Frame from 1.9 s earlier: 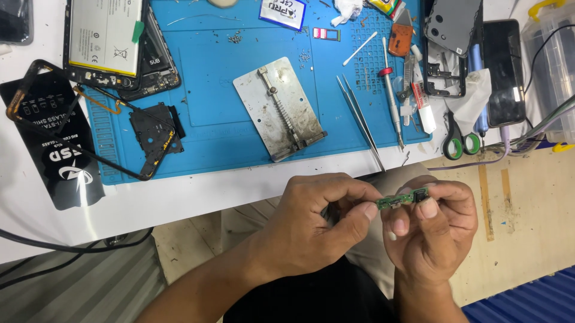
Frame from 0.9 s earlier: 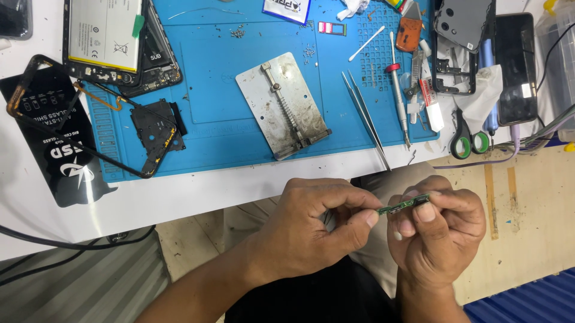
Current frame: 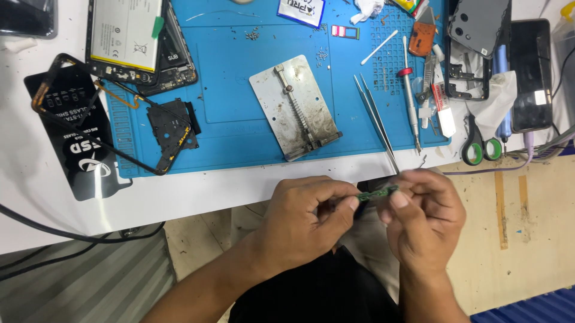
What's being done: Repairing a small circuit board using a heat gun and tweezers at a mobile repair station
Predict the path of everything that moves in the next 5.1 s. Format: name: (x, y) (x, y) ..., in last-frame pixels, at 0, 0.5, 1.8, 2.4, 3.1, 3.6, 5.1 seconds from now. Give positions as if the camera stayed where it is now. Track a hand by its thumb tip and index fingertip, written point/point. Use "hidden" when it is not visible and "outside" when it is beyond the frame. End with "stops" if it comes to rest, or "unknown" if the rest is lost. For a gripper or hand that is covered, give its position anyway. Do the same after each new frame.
small green circuit board: (377, 193) (310, 145) (308, 141) (313, 141) (314, 145) stops
left hand: (354, 201)/(361, 196) (295, 152)/(296, 143) (294, 147)/(292, 142) (300, 149)/(301, 141) (298, 148)/(302, 138) (306, 145)/(307, 140) (303, 148)/(303, 145)
right hand: (396, 195)/(401, 181) (332, 140)/(325, 129) (328, 134)/(317, 122) (334, 139)/(324, 124) (336, 145)/(328, 128) (332, 145)/(328, 127) (337, 149)/(334, 131)

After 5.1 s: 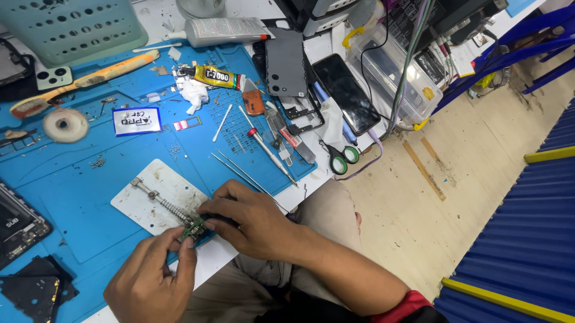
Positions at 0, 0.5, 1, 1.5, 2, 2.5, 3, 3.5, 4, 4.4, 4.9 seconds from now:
small green circuit board: (193, 231) (185, 235) (179, 235) stops
left hand: (182, 236)/(183, 231) (176, 247)/(174, 238) (167, 246)/(164, 240) (169, 246)/(166, 236) stops
right hand: (211, 223)/(200, 209) (205, 223)/(191, 214) (201, 218)/(186, 210) (193, 222)/(181, 212) (191, 220)/(176, 216) (192, 227)/(169, 221) (202, 235)/(170, 223) (189, 241)/(174, 226) (190, 242)/(175, 224) (191, 241)/(171, 222) (196, 224)/(179, 221)

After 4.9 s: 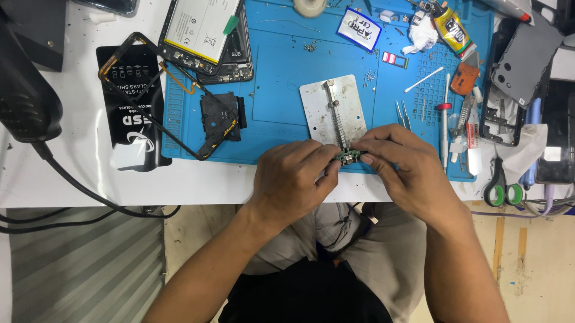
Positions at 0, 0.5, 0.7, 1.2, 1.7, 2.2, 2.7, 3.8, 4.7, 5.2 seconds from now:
metal PCB holder with spring clamp: (334, 117) (334, 117) (334, 117) (334, 117) (334, 117) (334, 117) (334, 117) (342, 128) stops
left hand: (335, 159)/(336, 153) (334, 159)/(335, 153) (334, 160)/(336, 153) (333, 160)/(335, 152) (333, 161)/(335, 154) (334, 163)/(336, 155) (347, 179)/(337, 124) (347, 173)/(343, 104) (345, 175)/(340, 105) (344, 175)/(337, 101)
right hand: (366, 156)/(353, 144) (365, 157)/(351, 147) (365, 159)/(351, 149) (364, 160)/(344, 143) (361, 166)/(343, 147) (353, 170)/(345, 146) (355, 168)/(345, 148) (353, 174)/(355, 118) (344, 134)/(348, 136) (349, 137)/(348, 133)

